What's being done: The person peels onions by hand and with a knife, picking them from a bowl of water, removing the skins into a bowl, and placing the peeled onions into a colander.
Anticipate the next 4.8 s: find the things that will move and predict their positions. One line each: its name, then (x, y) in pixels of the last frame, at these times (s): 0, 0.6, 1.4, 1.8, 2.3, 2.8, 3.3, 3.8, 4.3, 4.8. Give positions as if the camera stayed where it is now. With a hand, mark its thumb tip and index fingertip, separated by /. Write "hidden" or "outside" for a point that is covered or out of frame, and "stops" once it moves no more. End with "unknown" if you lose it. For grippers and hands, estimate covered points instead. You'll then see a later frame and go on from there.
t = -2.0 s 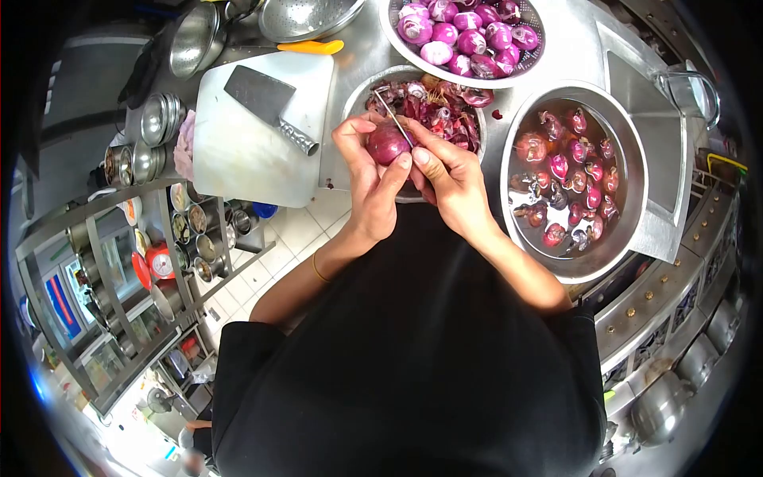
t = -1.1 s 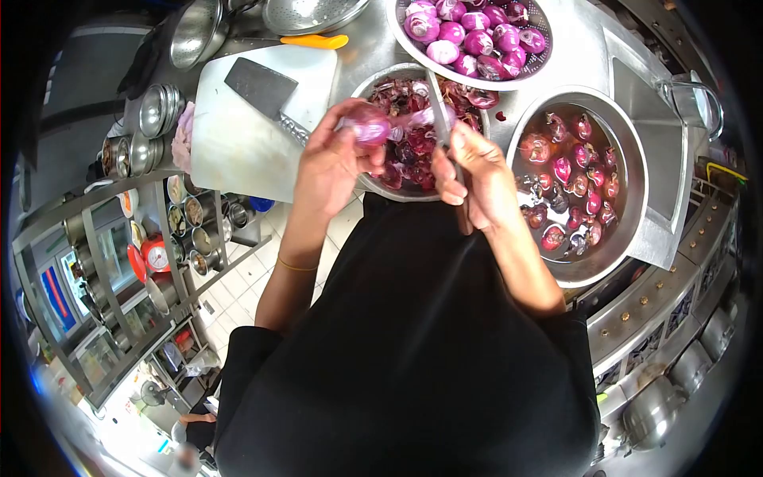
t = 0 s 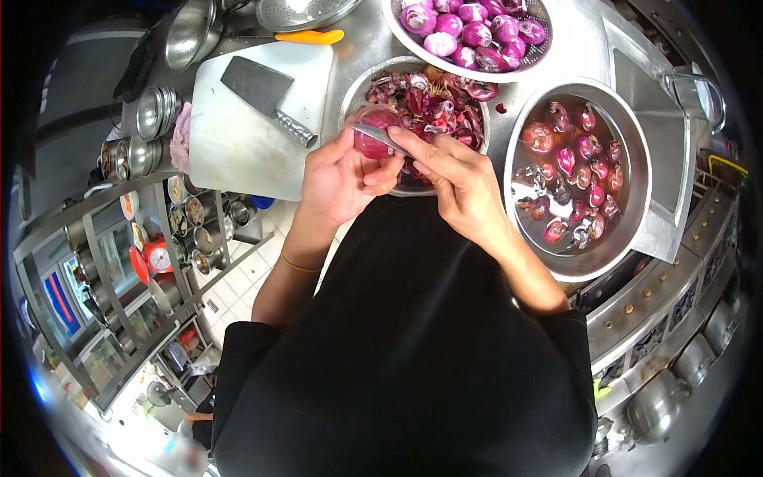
small paring knife: (393, 143) (465, 115) (434, 129) (416, 147) (412, 150) (429, 122) (484, 118) (429, 172) (468, 142) (468, 109)
red onion: (377, 132) (383, 135) (359, 123) (370, 127) (374, 131) (387, 129) (383, 132) (346, 79) (447, 4) (459, 19)
left hand: (343, 117)/(391, 109) (374, 148)/(386, 102) (356, 123)/(366, 92) (370, 130)/(376, 95) (375, 136)/(382, 100) (373, 137)/(374, 99) (359, 135)/(375, 97) (335, 73)/(343, 50) (424, 2)/(435, 0) (458, 87)/(435, 1)
right hand: (431, 163)/(400, 131) (470, 122)/(459, 90) (444, 142)/(446, 128) (426, 158)/(426, 130) (424, 158)/(410, 122) (446, 138)/(428, 105) (482, 122)/(475, 88) (442, 180)/(437, 126) (474, 159)/(490, 145) (472, 135)/(497, 84)

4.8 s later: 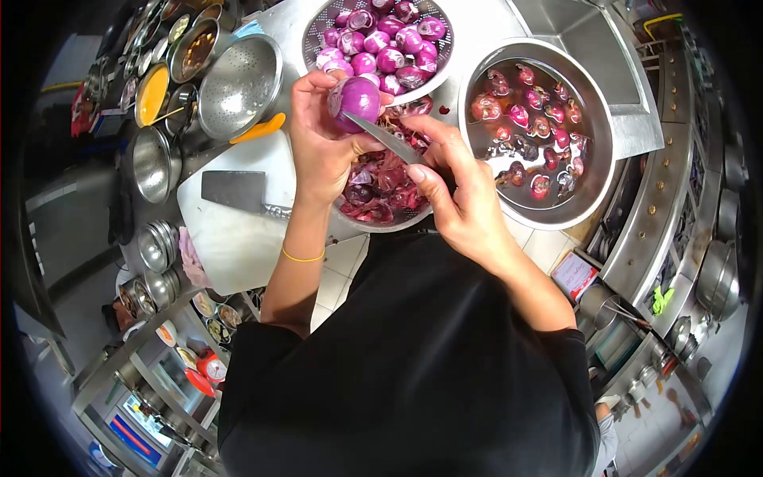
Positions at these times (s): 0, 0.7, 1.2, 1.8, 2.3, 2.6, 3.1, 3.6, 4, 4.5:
small paring knife: (403, 150) (366, 155) (356, 157) (391, 114) (420, 178) (456, 200) (585, 192) (628, 144) (610, 144) (373, 202)
red onion: (354, 104) (344, 118) (341, 123) (342, 126) (327, 71) (342, 36) (335, 69) stops
red onion: hidden hidden hidden hidden hidden hidden (527, 105) (562, 69) (530, 114) (332, 199)
left hand: (386, 140)/(335, 75) (367, 154)/(308, 93) (357, 159)/(305, 96) (347, 152)/(309, 97) (337, 73)/(324, 46) (373, 23)/outside (529, 117)/(529, 97) (573, 67)/(565, 57) (548, 126)/(525, 101) (337, 202)/(327, 180)
right hand: (417, 167)/(414, 118) (389, 169)/(367, 125) (374, 165)/(352, 122) (401, 135)/(384, 95) (433, 181)/(428, 142) (472, 202)/(456, 154) (591, 202)/(583, 169) (633, 159)/(634, 121) (613, 161)/(616, 127) (384, 208)/(374, 185)

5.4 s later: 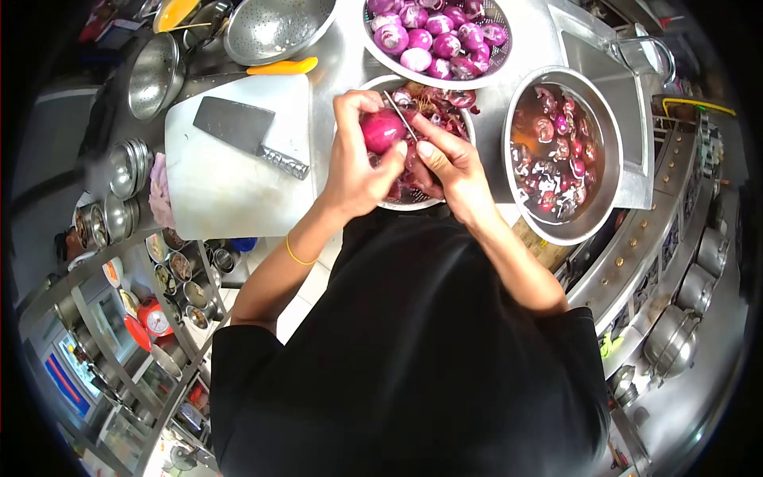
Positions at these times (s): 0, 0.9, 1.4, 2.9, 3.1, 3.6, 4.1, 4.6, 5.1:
small paring knife: (409, 129) (430, 136) (430, 154) (446, 140) (444, 141) (450, 138) (465, 129) (464, 121) (433, 129)
red onion: (381, 130) (368, 145) (409, 132) (413, 134) (414, 135) (428, 136) (433, 118) (398, 126) (380, 123)
left hand: (402, 142)/(374, 102) (356, 150)/(351, 115) (400, 139)/(393, 103) (408, 129)/(402, 110) (409, 126)/(404, 108) (448, 147)/(419, 108) (432, 128)/(422, 91) (388, 125)/(388, 96) (363, 123)/(379, 99)
right hand: (419, 139)/(408, 113) (444, 140)/(434, 118) (443, 163)/(431, 121) (461, 150)/(443, 114) (460, 152)/(441, 119) (462, 141)/(436, 117) (478, 121)/(450, 119) (474, 110)/(460, 112) (442, 142)/(442, 93)

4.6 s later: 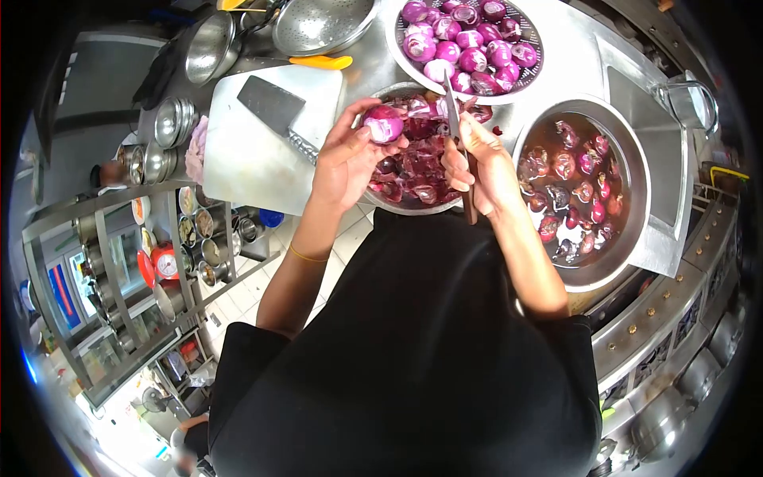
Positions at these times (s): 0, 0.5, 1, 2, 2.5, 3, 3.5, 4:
small paring knife: (455, 129) (424, 133) (403, 136) (436, 140) (432, 131) (468, 130) (432, 136) (410, 151)
red onion: (383, 124) (371, 121) (388, 126) (405, 132) (414, 125) (409, 132) (377, 128) (385, 141)
left hand: (369, 121)/(381, 95) (351, 117)/(377, 99) (361, 115)/(398, 101) (401, 150)/(406, 93) (399, 128)/(420, 100) (389, 120)/(411, 97) (374, 134)/(374, 102) (401, 158)/(375, 114)
right hand: (467, 119)/(452, 120) (431, 148)/(440, 99) (433, 155)/(414, 120) (449, 147)/(425, 121) (444, 132)/(421, 108) (481, 127)/(459, 96) (445, 146)/(441, 112) (433, 167)/(413, 129)

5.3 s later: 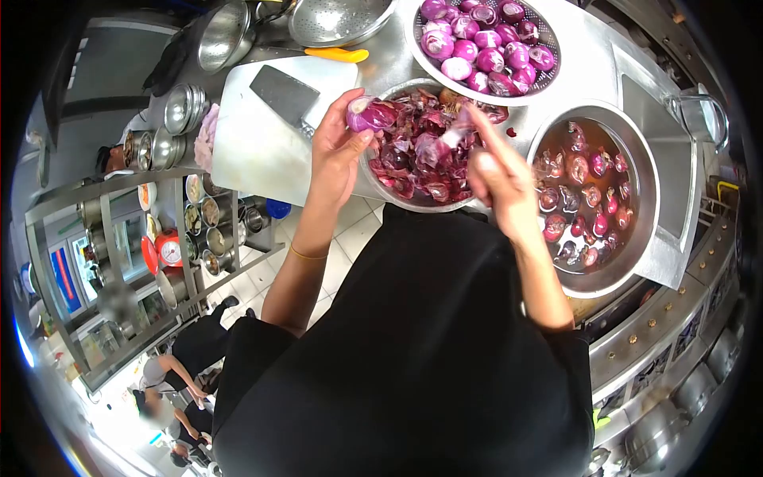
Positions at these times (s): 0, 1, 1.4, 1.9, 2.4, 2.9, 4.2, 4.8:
small paring knife: (458, 134) (571, 238) (593, 265) (648, 280) (671, 271) (446, 161) (442, 126) (478, 123)
red onion: (367, 116) (476, 14) hidden hidden hidden hidden hidden hidden
red onion: hidden hidden hidden (605, 183) (615, 203) (412, 127) (418, 125) (404, 134)
left hand: (373, 128)/(362, 89) (467, 19)/outside (591, 173)/(609, 175) (601, 188)/(615, 175) (608, 213)/(615, 200) (404, 113)/(424, 106) (422, 129)/(417, 95) (398, 134)/(406, 104)
right hand: (476, 153)/(475, 105) (468, 200)/(469, 151) (593, 294)/(606, 278) (644, 298)/(649, 289) (665, 287)/(674, 273) (451, 176)/(459, 153) (453, 137)/(451, 116) (488, 120)/(477, 121)

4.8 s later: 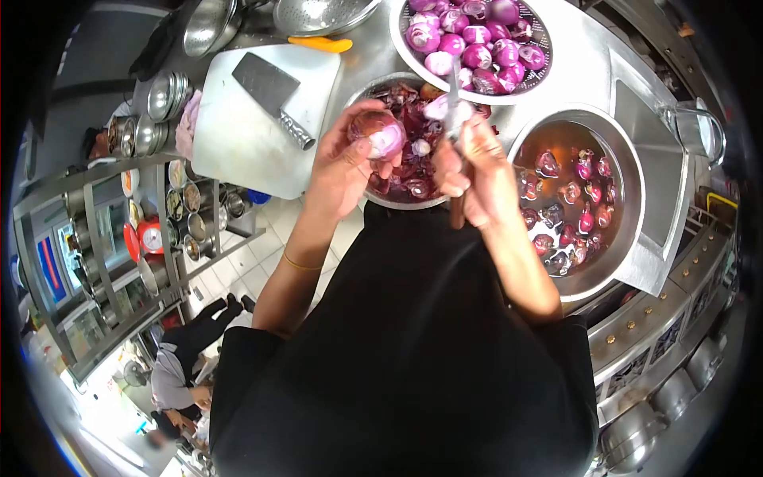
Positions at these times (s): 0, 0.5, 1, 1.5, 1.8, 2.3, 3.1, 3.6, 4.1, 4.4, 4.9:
small paring knife: (454, 125) (405, 159) (451, 124) (449, 110) (447, 130) (415, 171) (426, 119) (372, 164) (412, 128) (396, 130) (367, 146)
red onion: (376, 134) (373, 126) (389, 143) (399, 155) (384, 144) (384, 151) (357, 142) (337, 145) (332, 143) (331, 139) (337, 123)
left hand: (368, 135)/(380, 102) (368, 133)/(360, 100) (380, 157)/(374, 107) (397, 166)/(380, 128) (372, 145)/(369, 109) (389, 163)/(371, 115) (344, 146)/(343, 111) (324, 153)/(318, 120) (314, 147)/(331, 106) (331, 150)/(323, 108) (325, 123)/(336, 100)
right hand: (465, 123)/(453, 123) (424, 169)/(415, 114) (458, 130)/(442, 105) (457, 121)/(445, 96) (455, 140)/(457, 98) (428, 178)/(421, 135) (431, 128)/(433, 102) (381, 177)/(379, 118) (412, 134)/(407, 111) (402, 137)/(410, 91) (381, 157)/(372, 111)

